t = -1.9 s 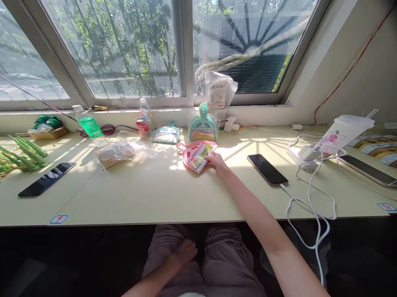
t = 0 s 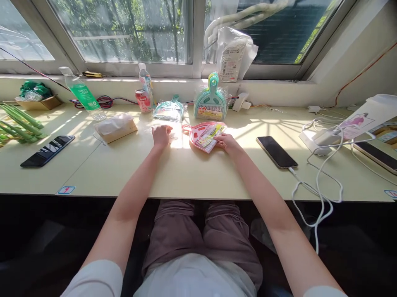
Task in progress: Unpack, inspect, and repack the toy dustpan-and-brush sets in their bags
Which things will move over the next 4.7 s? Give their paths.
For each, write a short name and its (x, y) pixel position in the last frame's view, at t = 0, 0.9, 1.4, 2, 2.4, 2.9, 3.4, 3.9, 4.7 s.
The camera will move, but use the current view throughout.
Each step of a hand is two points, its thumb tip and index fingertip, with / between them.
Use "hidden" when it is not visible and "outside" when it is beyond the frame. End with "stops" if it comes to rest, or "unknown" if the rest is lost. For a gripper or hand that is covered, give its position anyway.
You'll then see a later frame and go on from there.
pink toy dustpan-and-brush set: (205, 136) (200, 132) (205, 122) (212, 123) (208, 123) (209, 118) (208, 119) (209, 119) (194, 123)
clear plastic bag: (164, 130) (187, 113) (205, 107) (213, 113) (210, 115) (210, 115) (209, 120) (209, 122) (195, 126)
left hand: (168, 131)/(173, 129) (188, 127)/(186, 116) (192, 123)/(198, 127) (203, 132)/(208, 130) (204, 134)/(202, 125) (199, 126)/(201, 122) (202, 131)/(200, 126) (203, 132)/(201, 126) (184, 131)/(184, 128)
right hand: (213, 139)/(214, 133) (202, 137)/(206, 132) (206, 130)/(210, 129) (211, 130)/(215, 129) (208, 132)/(212, 131) (212, 129)/(215, 125) (212, 132)/(214, 128) (213, 130)/(214, 127) (217, 128)/(214, 121)

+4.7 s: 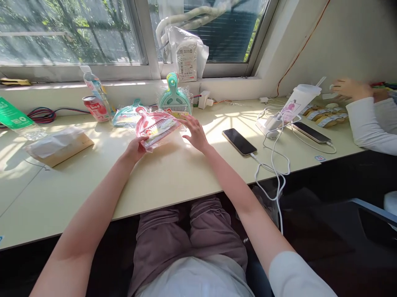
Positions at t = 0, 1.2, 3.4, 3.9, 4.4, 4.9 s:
pink toy dustpan-and-brush set: (158, 129) (177, 124) (174, 104) stops
clear plastic bag: (159, 132) (177, 126) (175, 104) stops
teal toy dustpan: (127, 117) (127, 117) (127, 117) (136, 120) (144, 123) (154, 127)
teal toy brush: (127, 118) (127, 118) (127, 118) (136, 120) (144, 123) (153, 125)
colorful paper label card: hidden hidden (133, 142) (138, 139) (146, 136) (159, 130)
clear plastic bag: (127, 117) (127, 117) (127, 117) (136, 121) (145, 124) (155, 128)
left hand: (149, 138)/(150, 134) (170, 137)/(163, 130) unknown
right hand: (183, 130)/(178, 123) (191, 127)/(193, 120) (187, 110)/(195, 100) (174, 136)/(166, 127) (164, 145)/(164, 147) (168, 137)/(174, 135)

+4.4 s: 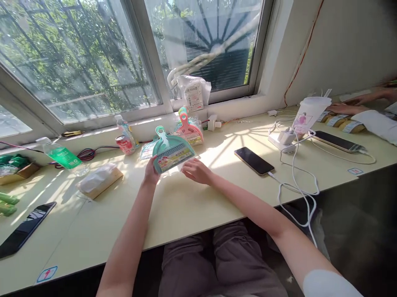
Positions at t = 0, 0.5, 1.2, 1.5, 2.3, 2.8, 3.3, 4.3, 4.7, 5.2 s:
teal toy dustpan: (169, 155) (173, 156) (179, 161) (188, 156) (189, 166) (194, 171) (174, 174) (214, 196) (210, 188) (206, 175)
teal toy brush: (168, 154) (171, 154) (177, 160) (187, 156) (188, 165) (188, 171) (210, 164) (217, 159) (218, 153) (204, 174)
colorful paper label card: (170, 166) (180, 163) (186, 164) (196, 155) (252, 144) stops
clear plastic bag: (170, 155) (173, 156) (171, 159) (112, 177) (127, 168) stops
right hand: (182, 171)/(182, 173) (185, 164)/(190, 161) (189, 162)/(194, 157) (197, 154)/(201, 151) (220, 133)/(218, 146) (187, 160)/(189, 162) (207, 155)/(211, 154) (213, 153)/(215, 152) (214, 146)/(215, 144) (196, 169)/(196, 166)

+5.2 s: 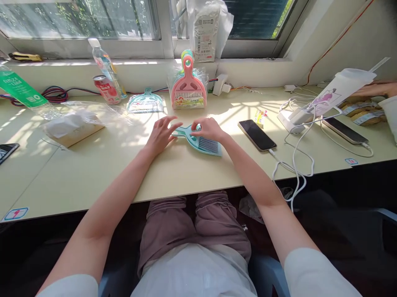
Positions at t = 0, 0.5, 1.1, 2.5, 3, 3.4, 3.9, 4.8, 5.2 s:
teal toy dustpan: (202, 141) (202, 141) (196, 136) (177, 124) (171, 121) (170, 121) (170, 116) (177, 115) (185, 109)
teal toy brush: (200, 140) (201, 141) (193, 136) (175, 125) (170, 120) (169, 120) (169, 115) (175, 115) (183, 108)
colorful paper label card: (261, 118) (261, 118) (261, 118) (174, 114) (169, 131) (168, 125) (171, 118) (178, 116) (185, 109)
clear plastic bag: (112, 118) (112, 118) (112, 118) (112, 118) (112, 118) (112, 118) (112, 118) (112, 118) (96, 120)
left hand: (177, 136)/(182, 125) (175, 137)/(183, 135) (176, 128)/(181, 122) (165, 116)/(172, 119) (172, 126)/(171, 119) (168, 123)/(168, 118) (166, 124)/(165, 115) (172, 126)/(166, 109) (135, 123)/(133, 118)
right hand: (191, 133)/(192, 131) (191, 137)/(193, 135) (187, 131)/(188, 129) (179, 121)/(174, 112) (181, 130)/(174, 122) (179, 124)/(175, 119) (182, 118)/(182, 117) (183, 120)/(188, 118) (190, 116)/(196, 112)

